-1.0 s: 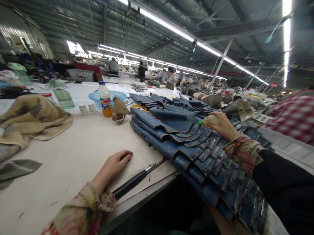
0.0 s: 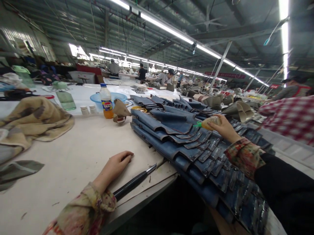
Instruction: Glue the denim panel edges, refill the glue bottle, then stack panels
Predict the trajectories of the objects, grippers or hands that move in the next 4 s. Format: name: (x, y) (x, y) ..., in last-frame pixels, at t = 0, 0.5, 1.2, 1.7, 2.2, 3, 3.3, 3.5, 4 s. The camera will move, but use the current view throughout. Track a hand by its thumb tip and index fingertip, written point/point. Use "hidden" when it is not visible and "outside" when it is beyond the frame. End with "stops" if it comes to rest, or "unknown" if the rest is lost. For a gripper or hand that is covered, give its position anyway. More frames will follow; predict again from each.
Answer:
yellow glue squeeze bottle with green nozzle: (210, 123) (205, 123) (202, 131) (199, 131) (193, 131) (198, 131) (190, 130) (191, 130) (192, 128)
right hand: (208, 123)/(212, 116) (202, 123)/(207, 116) (200, 125)/(202, 125) (199, 126)/(200, 125) (194, 127)/(195, 123) (197, 132)/(201, 122) (189, 132)/(192, 120) (190, 132)/(194, 120) (190, 129)/(193, 119)

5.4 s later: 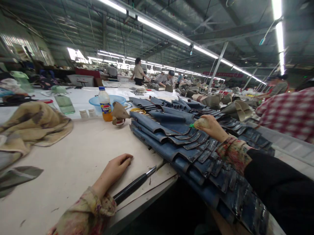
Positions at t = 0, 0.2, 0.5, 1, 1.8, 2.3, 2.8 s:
yellow glue squeeze bottle with green nozzle: (201, 123) (202, 122) (199, 127) (182, 132) (112, 155) (97, 137) (92, 130)
left hand: (131, 159)/(133, 158) (131, 159)/(133, 158) (131, 159)/(133, 158) (131, 159)/(133, 158) (130, 160)/(128, 143) unknown

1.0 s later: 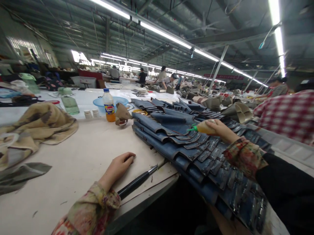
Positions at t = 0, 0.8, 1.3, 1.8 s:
yellow glue squeeze bottle with green nozzle: (182, 133) (119, 151) (103, 136) (96, 130)
left hand: (133, 158)/(135, 157) (135, 156)/(132, 142) unknown

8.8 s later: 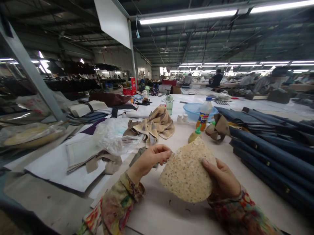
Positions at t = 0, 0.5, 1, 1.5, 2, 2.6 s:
left hand: (171, 153)/(172, 156) (176, 161)/(175, 162) (178, 162)/(177, 163) (179, 161)/(181, 163) (179, 159)/(181, 161) (178, 157)/(180, 157)

